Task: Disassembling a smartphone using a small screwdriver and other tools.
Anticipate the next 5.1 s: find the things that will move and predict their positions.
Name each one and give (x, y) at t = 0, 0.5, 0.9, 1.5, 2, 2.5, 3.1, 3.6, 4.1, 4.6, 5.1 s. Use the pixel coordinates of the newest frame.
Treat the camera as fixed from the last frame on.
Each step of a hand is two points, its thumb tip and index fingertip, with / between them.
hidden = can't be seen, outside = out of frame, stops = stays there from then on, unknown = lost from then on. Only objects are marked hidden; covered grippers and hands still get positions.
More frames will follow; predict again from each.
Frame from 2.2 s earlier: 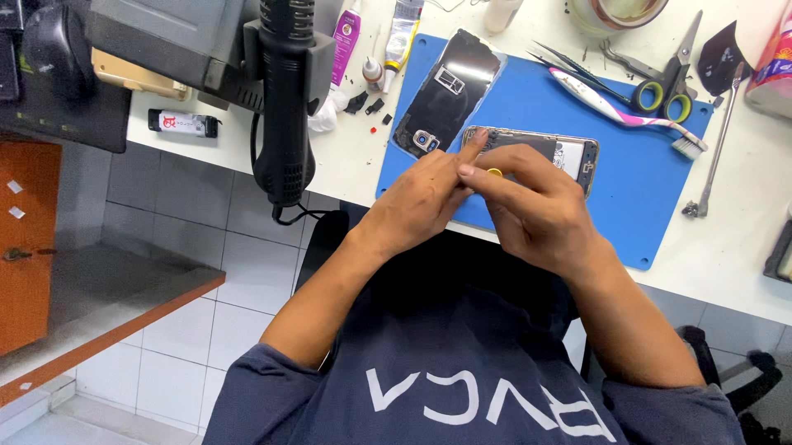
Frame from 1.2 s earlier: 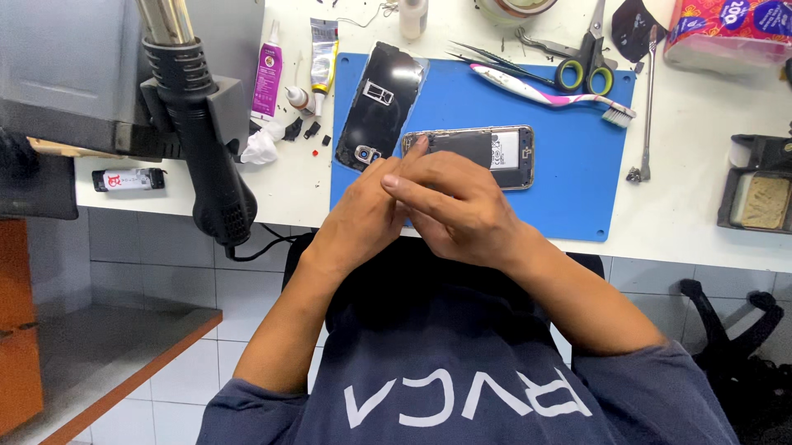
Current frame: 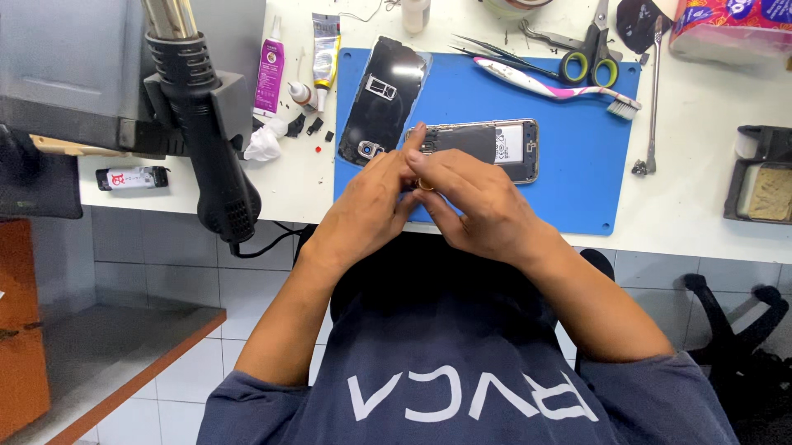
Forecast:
small gold screwdriver: (423, 184) (444, 175) (478, 147) (541, 132) (543, 140) (538, 140) (510, 152) (517, 155) (523, 158) (521, 155) (516, 162)
left hand: (418, 195)/(422, 125) (414, 196)/(417, 126) (434, 179)/(433, 126) (417, 169)/(425, 144) (450, 167)/(452, 149) (447, 161)/(449, 147) (446, 158)/(450, 142) (504, 174)/(514, 153) (509, 180)/(506, 141) (490, 185)/(489, 152) (490, 185)/(487, 153)
right hand: (414, 189)/(398, 159) (435, 181)/(429, 141) (473, 154)/(497, 100) (535, 132)/(566, 89) (534, 141)/(566, 101) (528, 142)/(549, 103) (501, 156)/(500, 138) (513, 162)/(502, 146) (524, 161)/(526, 141) (519, 158)/(523, 137) (504, 170)/(514, 143)

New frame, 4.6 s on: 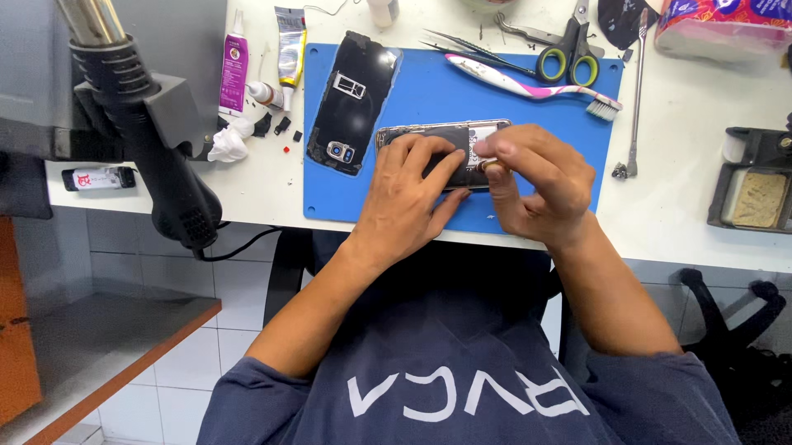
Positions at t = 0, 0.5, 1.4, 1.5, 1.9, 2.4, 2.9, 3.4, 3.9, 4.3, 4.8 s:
small gold screwdriver: (486, 163) (483, 169) (493, 160) (490, 163) (500, 151) (530, 143) (520, 140) (502, 129) (548, 117) (556, 150) (549, 155)
left hand: (465, 188)/(463, 154) (465, 188)/(462, 156) (466, 187)/(463, 155) (465, 187)/(462, 155) (464, 183)/(462, 156) (471, 169)/(461, 175) (469, 161)/(456, 172) (454, 162)/(459, 159) (454, 164)/(460, 154) (471, 179)/(465, 154) (470, 180)/(466, 157)
right hand: (486, 166)/(487, 145) (472, 177)/(479, 150) (483, 169)/(490, 132) (475, 172)/(484, 138) (488, 156)/(510, 111) (526, 131)/(566, 94) (513, 129)/(547, 87) (494, 109)/(524, 63) (548, 89)/(580, 48) (553, 142)/(579, 102) (547, 150)/(564, 113)

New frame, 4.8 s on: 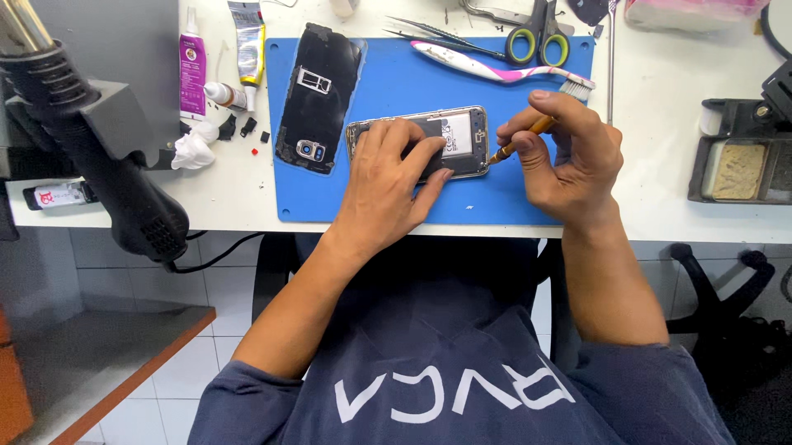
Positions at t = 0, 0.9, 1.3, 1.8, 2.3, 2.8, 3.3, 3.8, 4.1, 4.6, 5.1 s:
small gold screwdriver: (521, 138) (509, 159) (503, 168) (492, 177) (492, 174) (493, 171) (511, 159) (502, 165) (503, 161) (505, 161) (533, 138)
left hand: (445, 169)/(440, 146) (469, 178)/(472, 156) (514, 175)/(503, 168) (509, 179)/(491, 170) (506, 175)/(492, 170) (501, 179)/(487, 165) (454, 176)/(454, 142) (458, 181)/(452, 158) (461, 181)/(449, 163) (461, 184)/(451, 163) (465, 180)/(460, 156)
right hand: (519, 133)/(533, 92) (480, 187)/(471, 181) (499, 174)/(504, 146) (493, 183)/(493, 166) (491, 178)/(495, 160) (489, 175)/(495, 157) (512, 157)/(518, 123) (492, 160)/(493, 134) (496, 163)/(501, 118) (502, 159)/(510, 116) (534, 127)/(556, 84)

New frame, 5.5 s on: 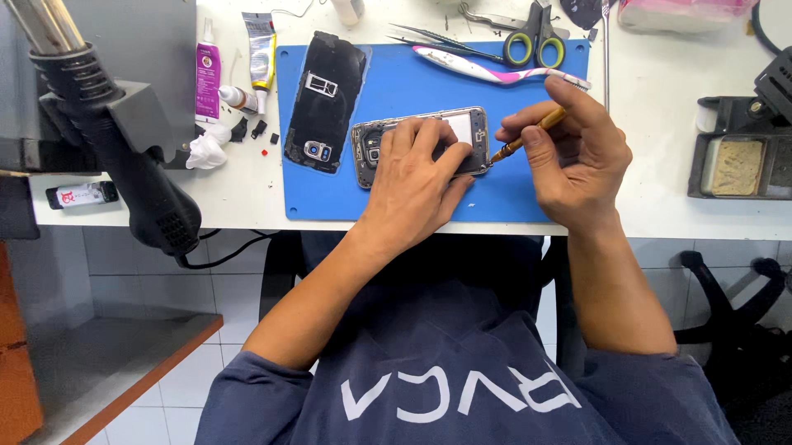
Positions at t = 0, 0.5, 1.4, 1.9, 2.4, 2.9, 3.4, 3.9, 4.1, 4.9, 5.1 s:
small gold screwdriver: (530, 133) (532, 125) (503, 114) (431, 110) stops
black inner cover with charging coil flap: (375, 146) (375, 146) (375, 146) (375, 146) (411, 150) (413, 142) (403, 146) (371, 122) (372, 120) (375, 132) (396, 148)
left hand: (469, 178)/(461, 154) (475, 170)/(466, 164) (440, 154)/(434, 128) (386, 140)/(390, 124) (405, 181)/(402, 130) (408, 158)/(402, 110) (410, 181)/(397, 118) (363, 137)/(359, 95) (359, 133)/(349, 84) (369, 148)/(352, 86) (393, 178)/(366, 103)
right hand: (526, 127)/(548, 84) (548, 113)/(578, 65) (494, 128)/(499, 77) (489, 117)/(487, 105) (437, 180)/(439, 123) (435, 167)/(437, 109) (422, 167)/(427, 119) (479, 131)/(479, 103) (461, 160)/(464, 134) (434, 184)/(450, 160) (435, 183)/(455, 162)

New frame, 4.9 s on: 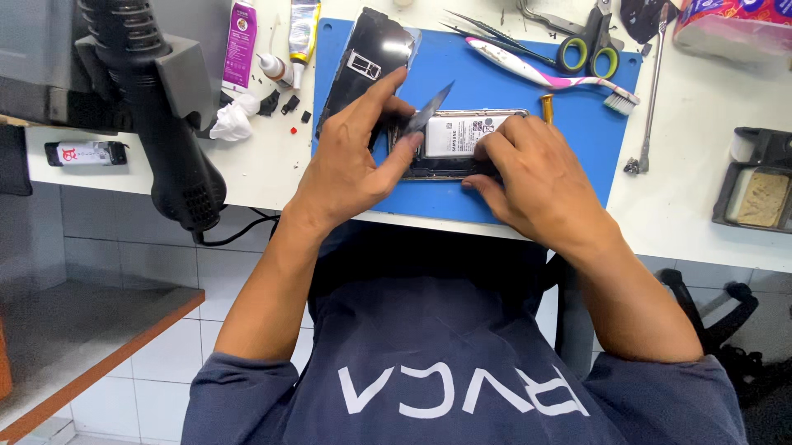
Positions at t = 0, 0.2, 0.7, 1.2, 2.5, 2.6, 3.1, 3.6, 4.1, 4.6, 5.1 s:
black inner cover with charging coil flap: (420, 121) (439, 141) (441, 140) (442, 141) (444, 143) (444, 143) (443, 138) (442, 129) (433, 124) (479, 85) (394, 51)
left hand: (414, 138)/(406, 71) (433, 171)/(419, 91) (427, 186)/(414, 98) (423, 187)/(414, 115) (423, 190)/(411, 116) (423, 189)/(415, 115) (428, 177)/(428, 110) (426, 168)/(427, 98) (421, 159)/(428, 87) (374, 101)/(375, 92) (354, 111)/(348, 54)
right hand: (467, 182)/(488, 159) (467, 181)/(492, 162) (464, 184)/(497, 160) (473, 181)/(488, 143) (488, 173)/(504, 106) (491, 174)/(505, 107) (488, 183)/(501, 110) (493, 170)/(506, 103) (443, 167)/(447, 99) (484, 131)/(492, 74) (419, 104)/(422, 50)

